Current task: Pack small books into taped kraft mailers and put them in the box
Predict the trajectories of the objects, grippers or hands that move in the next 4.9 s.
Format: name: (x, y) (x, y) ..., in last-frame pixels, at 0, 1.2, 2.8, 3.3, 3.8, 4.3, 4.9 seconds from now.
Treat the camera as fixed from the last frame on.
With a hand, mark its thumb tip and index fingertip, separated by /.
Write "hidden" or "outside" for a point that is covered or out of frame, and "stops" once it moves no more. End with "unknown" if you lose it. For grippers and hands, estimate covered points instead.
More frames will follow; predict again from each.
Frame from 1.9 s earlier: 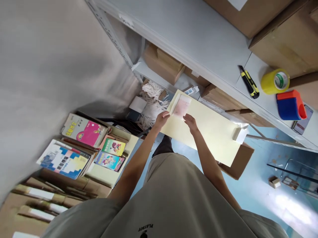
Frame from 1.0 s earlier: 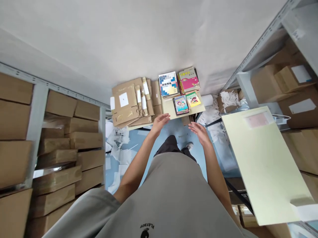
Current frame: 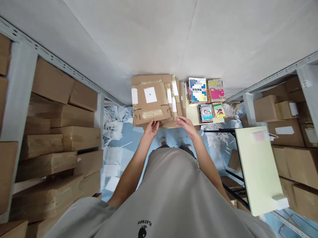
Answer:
small kraft cardboard box with white labels: (150, 99) (236, 130) (262, 168) (274, 169) (278, 169) (284, 170) (288, 172)
left hand: (156, 116)/(154, 120) (223, 139)/(217, 134) (267, 153)/(263, 152) (275, 156)/(266, 154) (280, 155)/(271, 153) (286, 161)/(273, 155) (278, 158)/(275, 154)
right hand: (175, 119)/(176, 118) (254, 157)/(249, 154) unknown

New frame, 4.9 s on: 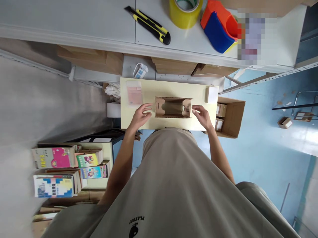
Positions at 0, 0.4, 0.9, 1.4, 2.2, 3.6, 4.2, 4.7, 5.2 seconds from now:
small kraft cardboard box with white labels: (173, 108) (174, 107) (174, 107) (174, 108) (174, 107) (152, 105) stops
orange and blue tape dispenser: (220, 27) (220, 27) (220, 27) (220, 27) (220, 27) (214, 25) (191, 75) (168, 99) (163, 109)
left hand: (154, 113)/(153, 106) (161, 110)/(156, 105) (159, 110)/(159, 104) (159, 108)/(159, 103) (158, 104)/(158, 102) (195, 39)/(199, 30) (181, 95)/(177, 92) (163, 114)/(162, 112) (141, 110)/(141, 98)
right hand: (191, 111)/(191, 108) (188, 109)/(188, 109) (187, 110)/(187, 106) (187, 109)/(186, 106) (189, 107)/(188, 104) (213, 37)/(220, 24) (188, 85)/(190, 81) (164, 109)/(170, 105) (157, 120)/(168, 112)

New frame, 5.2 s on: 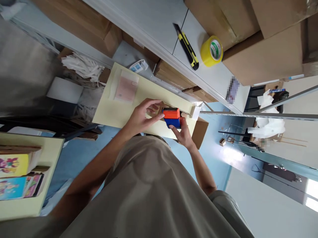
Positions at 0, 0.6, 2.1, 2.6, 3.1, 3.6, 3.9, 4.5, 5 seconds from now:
small kraft cardboard box with white labels: (159, 110) (159, 110) (159, 110) (159, 110) (163, 112) stops
orange and blue tape dispenser: (172, 118) (171, 119) (167, 132) (177, 133) (185, 116) (184, 116) (183, 117) stops
left hand: (165, 115)/(162, 103) (159, 118)/(162, 111) (155, 131)/(156, 123) (160, 119)/(155, 121) (161, 107)/(154, 109) (161, 108)/(156, 110) (159, 110)/(156, 109) (160, 115)/(160, 105) (169, 122)/(169, 106)
right hand: (169, 126)/(175, 121) (166, 126)/(174, 121) (165, 142)/(171, 132) (171, 135)/(181, 135) (176, 118)/(188, 121) (176, 116)/(187, 121) (175, 117)/(186, 120) (173, 116)/(184, 120) (172, 117)/(183, 119)

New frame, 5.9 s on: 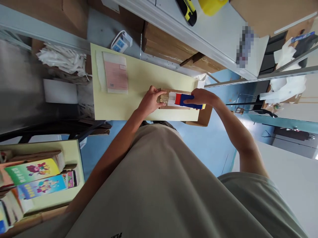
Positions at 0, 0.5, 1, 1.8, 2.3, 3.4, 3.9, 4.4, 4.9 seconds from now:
small kraft cardboard box with white labels: (172, 100) (173, 101) (174, 102) (173, 104) (170, 103) (191, 106) (191, 106) (180, 103) (182, 104)
orange and blue tape dispenser: (188, 100) (186, 102) (189, 104) (209, 108) (198, 107) (241, 39) (231, 33) stops
left hand: (167, 104)/(165, 94) (165, 97)/(162, 103) (168, 97)/(164, 107) (164, 100)/(160, 111) (161, 101)/(159, 110) (239, 57)/(243, 46) (189, 78)/(185, 67) (165, 104)/(158, 101) (161, 102)/(160, 107)
right hand: (181, 104)/(192, 105) (182, 106)/(187, 102) (185, 108)/(187, 103) (206, 111)/(210, 110) (197, 109)/(199, 106) (237, 53)/(240, 46) (228, 52)/(235, 37) (185, 102)/(187, 98) (191, 103)/(188, 98)

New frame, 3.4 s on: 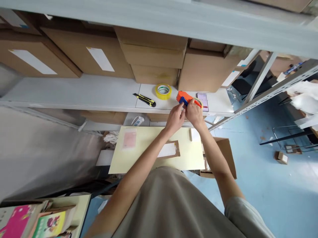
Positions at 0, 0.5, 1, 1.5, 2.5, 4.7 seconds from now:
small kraft cardboard box with white labels: (168, 149) (168, 149) (166, 149) (166, 150) (163, 141) (159, 140)
left hand: (185, 109)/(186, 103) (162, 130)/(161, 124) (158, 152)/(154, 151) (153, 151)/(153, 156) (147, 138)/(149, 138) (119, 141)/(122, 137)
right hand: (187, 107)/(190, 102) (185, 108)/(188, 99) (175, 148)/(181, 144) (179, 147)/(179, 143) (179, 141)/(178, 140) (124, 139)/(130, 140)

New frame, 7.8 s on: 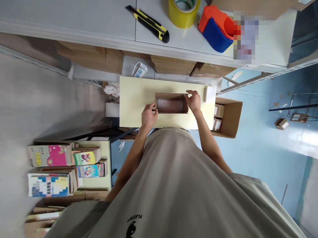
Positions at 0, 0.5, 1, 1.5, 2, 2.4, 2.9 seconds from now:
orange and blue tape dispenser: (218, 29) (218, 29) (218, 29) (218, 29) (218, 29) (213, 28) (204, 42)
left hand: (155, 110)/(157, 104) (162, 111)/(157, 102) (160, 108)/(160, 103) (158, 104)/(159, 103) (154, 96)/(157, 94) (190, 37)/(200, 33) (178, 73)/(183, 69)
right hand: (185, 93)/(185, 91) (181, 99)/(183, 100) (185, 107)/(185, 105) (185, 105)/(185, 105) (190, 98)/(189, 100) (214, 37)/(220, 24) (198, 55)/(205, 56)

